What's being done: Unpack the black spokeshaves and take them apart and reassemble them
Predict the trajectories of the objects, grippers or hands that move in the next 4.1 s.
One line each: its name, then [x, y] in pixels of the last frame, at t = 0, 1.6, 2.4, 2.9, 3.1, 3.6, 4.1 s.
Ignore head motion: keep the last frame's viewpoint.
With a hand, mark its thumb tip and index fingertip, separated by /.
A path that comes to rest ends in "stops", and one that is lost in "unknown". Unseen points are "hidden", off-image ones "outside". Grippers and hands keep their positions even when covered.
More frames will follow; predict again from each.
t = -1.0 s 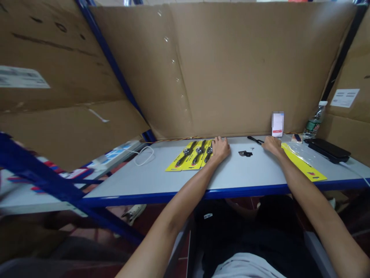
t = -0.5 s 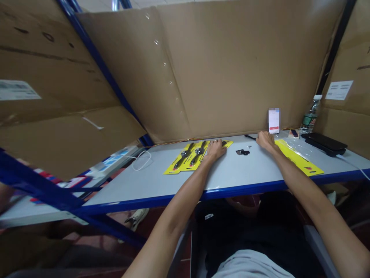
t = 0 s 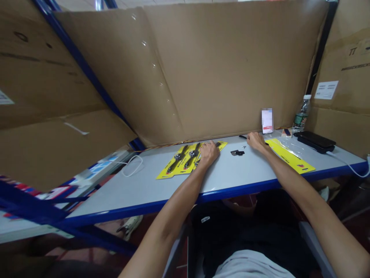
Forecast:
black spokeshave: [209, 153] hidden [209, 154] [209, 152] [210, 151] [219, 145] [220, 145]
yellow backing card: [209, 154] hidden [210, 155] [211, 154] [213, 151] [226, 144] [226, 143]
clear plastic blister cover: [209, 154] hidden [210, 155] [210, 153] [211, 151] [224, 144] [224, 143]
right hand: [250, 140]/[249, 141] [247, 141]/[245, 142] [245, 141]/[243, 143] [245, 141]/[243, 143] [244, 139]/[243, 141] [241, 133]/[242, 135] [243, 128]/[242, 129]

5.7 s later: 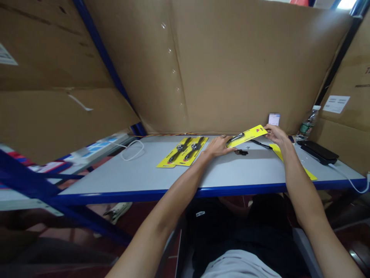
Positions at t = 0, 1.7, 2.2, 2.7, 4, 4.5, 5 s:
black spokeshave: [224, 144] [223, 148] [219, 148] [220, 148] [246, 131] hidden hidden
yellow backing card: [245, 137] hidden [277, 132] [289, 148] [284, 155] stops
clear plastic blister cover: [225, 144] [227, 148] [223, 148] [223, 146] [219, 125] [276, 134] [292, 150]
left hand: [237, 149]/[234, 136] [226, 152]/[229, 145] [223, 151]/[224, 144] [225, 151]/[225, 144] [224, 131]/[215, 127] [277, 140]/[283, 132] [260, 130]/[269, 116]

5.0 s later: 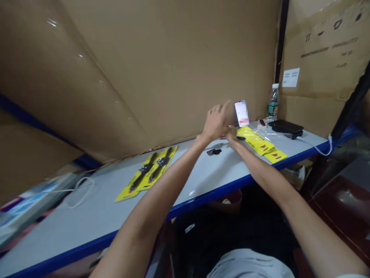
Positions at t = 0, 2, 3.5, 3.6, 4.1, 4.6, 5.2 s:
left hand: [226, 123]/[230, 106] [199, 144]/[197, 151] [197, 141]/[196, 152] [197, 141]/[196, 152] [195, 139]/[195, 151] stops

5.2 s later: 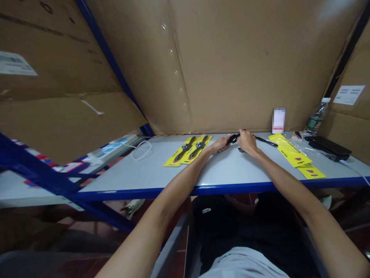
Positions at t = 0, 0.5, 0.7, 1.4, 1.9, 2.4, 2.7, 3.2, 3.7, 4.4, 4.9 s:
left hand: [231, 134]/[229, 145] [231, 134]/[229, 145] [231, 134]/[229, 145] [230, 134]/[230, 145] [230, 134]/[229, 145] [231, 134]/[230, 146] [232, 135]/[230, 146] [232, 135]/[230, 146] [233, 135]/[229, 146] [235, 139]/[230, 148] [235, 141]/[231, 149]
right hand: [242, 138]/[238, 133] [239, 139]/[234, 138] [238, 140]/[232, 139] [239, 140]/[234, 139] [236, 139]/[234, 138] [236, 139]/[235, 136] [238, 137]/[234, 137] [236, 138]/[233, 138] [238, 142]/[235, 141] [239, 144]/[236, 146] [251, 130]/[248, 129]

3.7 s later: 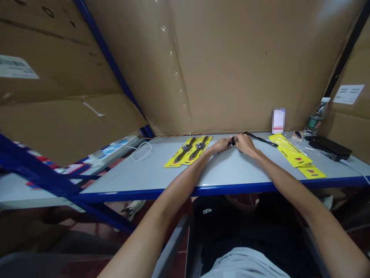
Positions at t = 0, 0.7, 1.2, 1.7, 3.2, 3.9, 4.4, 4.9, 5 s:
black spokeshave: [233, 141] [234, 143] [238, 143] [233, 140] [230, 133] [233, 134] [228, 131] [229, 132] [232, 133]
small clear protective film: hidden hidden hidden hidden [236, 136] [237, 135] [241, 132] [241, 147] [241, 147]
left hand: [233, 136]/[230, 147] [235, 140]/[230, 149] [235, 142]/[231, 150] [231, 138]/[228, 146] [225, 130]/[227, 141] [229, 131]/[230, 142] [222, 129]/[226, 139] [222, 130]/[227, 141] [224, 130]/[228, 142]
right hand: [239, 142]/[235, 141] [239, 144]/[236, 146] [251, 130]/[249, 129] [253, 139]/[252, 140] [235, 135]/[239, 140] [235, 135]/[239, 140] [243, 132]/[243, 137] [243, 137]/[244, 139] [243, 133]/[245, 127]

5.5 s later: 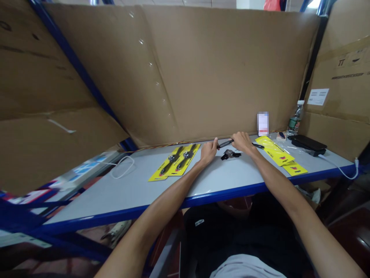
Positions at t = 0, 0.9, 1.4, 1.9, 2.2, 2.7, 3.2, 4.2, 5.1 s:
black spokeshave: [223, 144] [248, 143] [243, 143] stops
spokeshave in yellow blister pack: [186, 158] [186, 158] [185, 157] [193, 157] [196, 154] [199, 144] [182, 139] [193, 147] [194, 146]
left hand: [216, 138]/[219, 149] [215, 145]/[216, 148] [201, 149]/[194, 147] [211, 149]/[197, 147] [211, 149]/[201, 146] [215, 139]/[207, 134] [173, 128]/[183, 129] [183, 132]/[198, 132] [190, 134]/[203, 136]
right hand: [232, 141]/[232, 141] [251, 145]/[250, 142] [243, 139]/[241, 140] [241, 141]/[238, 141] [239, 140]/[237, 141] [233, 138]/[232, 139] [230, 139]/[229, 140] [203, 163]/[203, 161] [201, 158]/[202, 160]

